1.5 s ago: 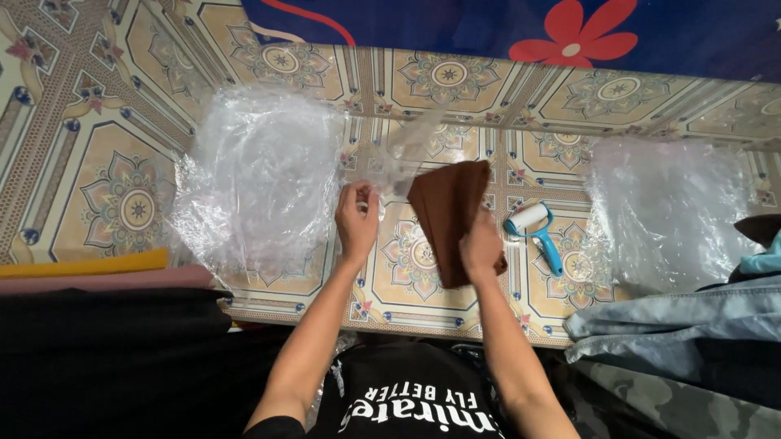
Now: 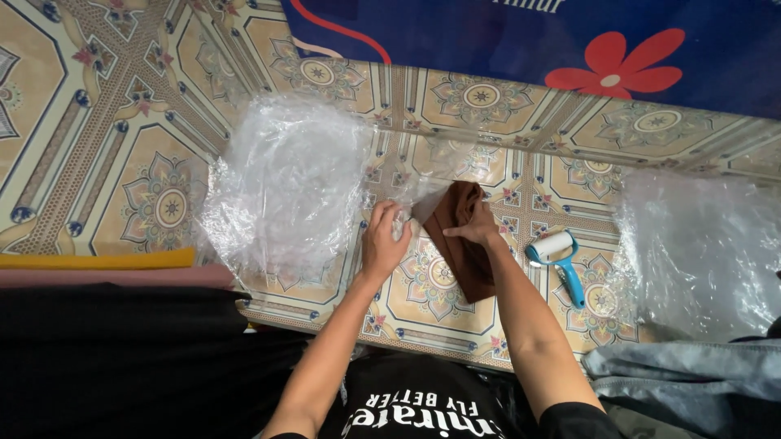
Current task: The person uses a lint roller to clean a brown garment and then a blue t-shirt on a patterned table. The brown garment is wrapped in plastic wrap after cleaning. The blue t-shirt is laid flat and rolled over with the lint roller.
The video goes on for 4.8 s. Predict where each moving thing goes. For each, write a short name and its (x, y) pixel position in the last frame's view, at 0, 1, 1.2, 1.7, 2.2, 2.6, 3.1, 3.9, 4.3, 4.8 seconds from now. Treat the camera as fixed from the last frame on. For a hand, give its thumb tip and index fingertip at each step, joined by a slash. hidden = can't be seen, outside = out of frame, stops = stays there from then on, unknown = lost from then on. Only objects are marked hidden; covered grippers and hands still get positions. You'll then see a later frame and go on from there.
brown folded garment: (464, 238) (471, 254) (473, 265) (524, 275) (505, 276) (487, 270) (469, 259) (463, 249) (455, 235) (460, 227)
clear plastic bag: (433, 185) (436, 177) (442, 177) (457, 193) (467, 187) (463, 196) (473, 224) (463, 241) (455, 235) (457, 230)
left hand: (408, 226)/(401, 211) (386, 213)/(400, 188) (394, 219)/(410, 192) (428, 220)/(431, 209) (441, 204)/(442, 195) (470, 213)/(471, 206) (498, 287)/(508, 276) (459, 312)/(472, 302) (423, 294)/(421, 249) (395, 280)/(396, 254)
right hand: (441, 235)/(477, 195) (464, 250)/(491, 216) (476, 250)/(490, 231) (532, 271)/(564, 263) (509, 263)/(538, 261) (475, 268)/(483, 264) (492, 252)/(498, 245) (500, 221)/(485, 224) (458, 248)/(492, 224) (472, 274)/(501, 242)

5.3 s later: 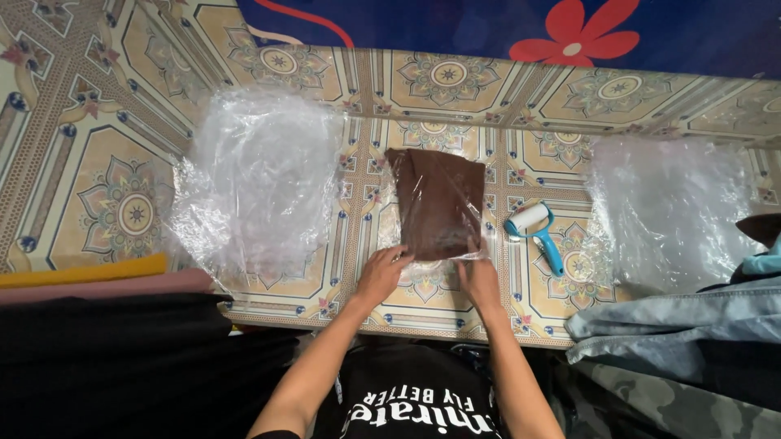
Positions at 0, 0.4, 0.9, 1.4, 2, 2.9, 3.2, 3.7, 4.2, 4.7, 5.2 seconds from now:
brown folded garment: (438, 204) (438, 204) (435, 219) (431, 221) (431, 228) (463, 288) (492, 338) (508, 425) (497, 428) stops
clear plastic bag: (436, 207) (438, 208) (434, 228) (430, 228) (430, 233) (458, 296) (484, 346) (499, 429) stops
left hand: (400, 268)/(415, 259) (414, 252)/(418, 240) (419, 263)/(415, 237) (427, 222)/(418, 201) (430, 228)/(391, 209) (466, 274)/(451, 235) (513, 336)/(511, 288) outside/(586, 426) outside outside outside
right hand: (451, 262)/(464, 234) (465, 224)/(480, 205) (437, 268)/(445, 242) (436, 233)/(447, 208) (452, 226)/(481, 211) (502, 313)/(543, 309) (539, 389)/(583, 400) outside outside outside outside

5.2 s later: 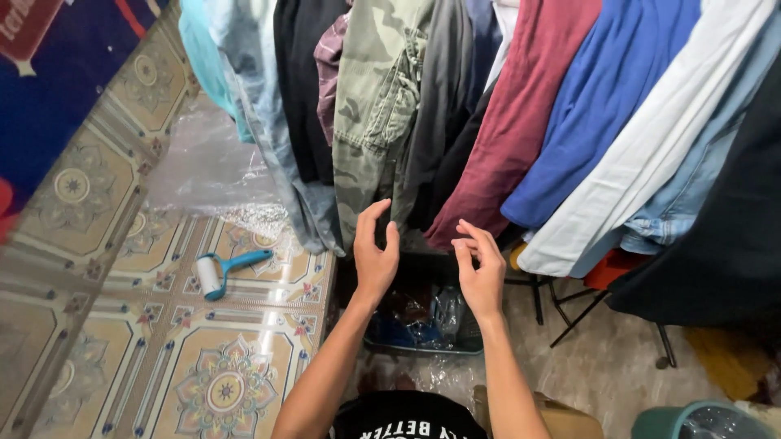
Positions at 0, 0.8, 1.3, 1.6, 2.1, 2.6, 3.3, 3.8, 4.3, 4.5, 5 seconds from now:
blue t-shirt: (592, 110) (592, 110) (592, 110) (592, 110) (674, 94) outside (540, 207) (353, 269) (250, 294) (213, 346) (156, 408)
left hand: (391, 222)/(390, 200) (571, 159)/(577, 133) (578, 131)/(576, 108) (573, 130)/(572, 131) (593, 118)/(593, 115) (581, 118)/(627, 94) (497, 201)/(498, 157) (349, 227)/(336, 227) (217, 297)/(185, 302) (146, 360)/(119, 368) (167, 410)/(146, 414)
right hand: (461, 242)/(461, 222) (596, 168)/(611, 154) (594, 169)/(610, 149) (596, 169)/(616, 147) (605, 128)/(598, 122) (648, 142)/(631, 143) (509, 196)/(515, 174) (405, 240)/(398, 222) (299, 282)/(305, 261) (265, 289)/(263, 285) (204, 347)/(194, 323)

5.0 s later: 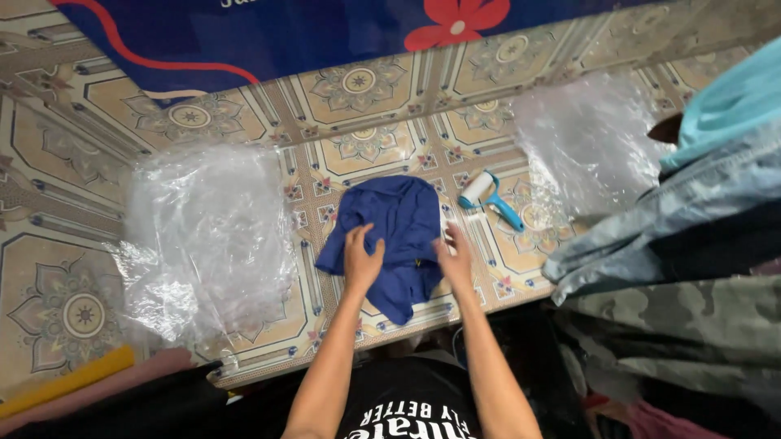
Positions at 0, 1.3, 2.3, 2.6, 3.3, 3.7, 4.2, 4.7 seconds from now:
blue t-shirt: (388, 238) (412, 245) (404, 232) (427, 229) (435, 225) (431, 250) (417, 253) (411, 264)
left hand: (381, 240)/(373, 225) (389, 254)/(383, 231) (371, 243)/(348, 226) (378, 247)/(373, 247) (399, 252)/(406, 244) (398, 240)/(412, 237) (399, 278)/(391, 270) (353, 257)/(366, 259)
right hand: (436, 241)/(449, 221) (446, 237)/(467, 218) (439, 242)/(417, 232) (471, 206)/(464, 203) (403, 233)/(394, 233) (430, 208)/(416, 210) (455, 205)/(450, 206) (479, 246)/(476, 236)

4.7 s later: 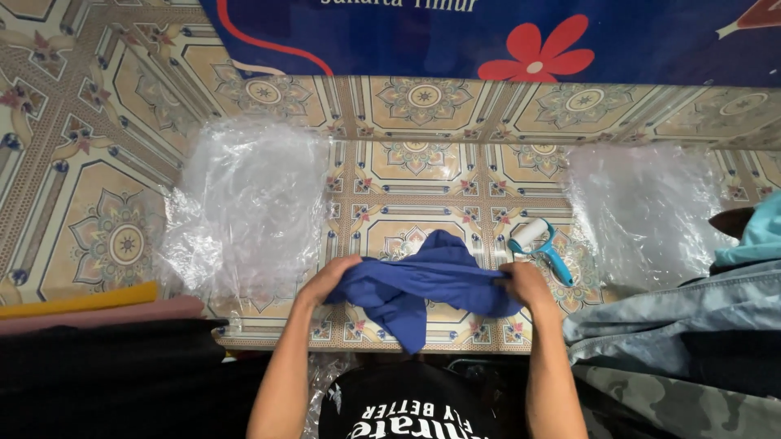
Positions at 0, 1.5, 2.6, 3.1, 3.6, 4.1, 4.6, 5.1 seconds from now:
blue t-shirt: (425, 283) (413, 224) (439, 211) (423, 235) (423, 235) (423, 235) (423, 235) (425, 227)
blue-handled lint roller: (541, 248) (541, 248) (541, 248) (541, 248) (544, 251) (518, 236) (491, 212) (476, 241)
left hand: (370, 260)/(382, 266) (376, 284)/(378, 274) (340, 118)/(339, 92) (397, 284)/(392, 260) (407, 287)/(400, 260) (414, 278)/(406, 251) (386, 257)/(387, 239) (355, 274)/(358, 265)
right hand: (497, 284)/(496, 273) (496, 271)/(497, 259) (606, 141)/(624, 131) (442, 285)/(442, 262) (547, 271)/(557, 259) (509, 262)/(522, 255) (498, 232)/(503, 225) (486, 267)/(494, 253)

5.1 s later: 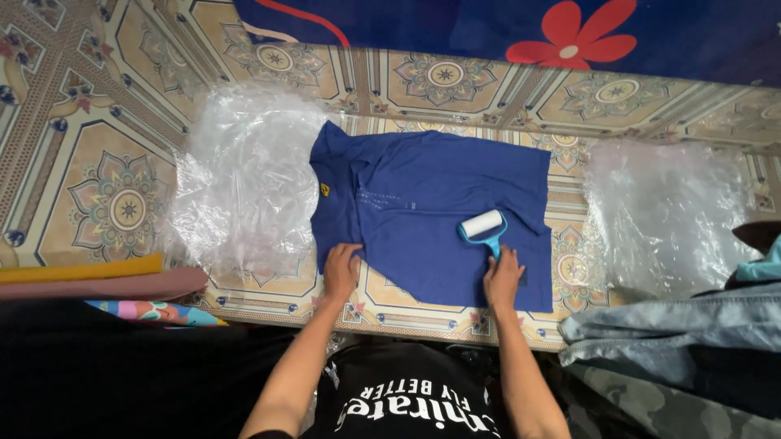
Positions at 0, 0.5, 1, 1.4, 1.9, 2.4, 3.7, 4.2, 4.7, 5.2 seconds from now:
blue-handled lint roller: (487, 234) (510, 226) (537, 228) (522, 269) (512, 267) (495, 245) (416, 246) (418, 260) (392, 235) (378, 242)
left hand: (359, 255)/(362, 247) (339, 223)/(341, 228) (418, 279)/(421, 236) (417, 279)/(420, 230) (418, 276)/(419, 229) (419, 277)/(418, 233) (430, 250)/(426, 255) (428, 265)/(423, 266) (407, 232)/(407, 236) (400, 254)/(399, 258)
right hand: (491, 258)/(501, 245) (517, 242)/(521, 230) (527, 251)/(537, 230) (526, 287)/(531, 268) (524, 281)/(527, 272) (503, 264)/(505, 257) (453, 256)/(455, 248) (471, 262)/(479, 236) (464, 245)/(468, 229) (433, 203)/(434, 185)

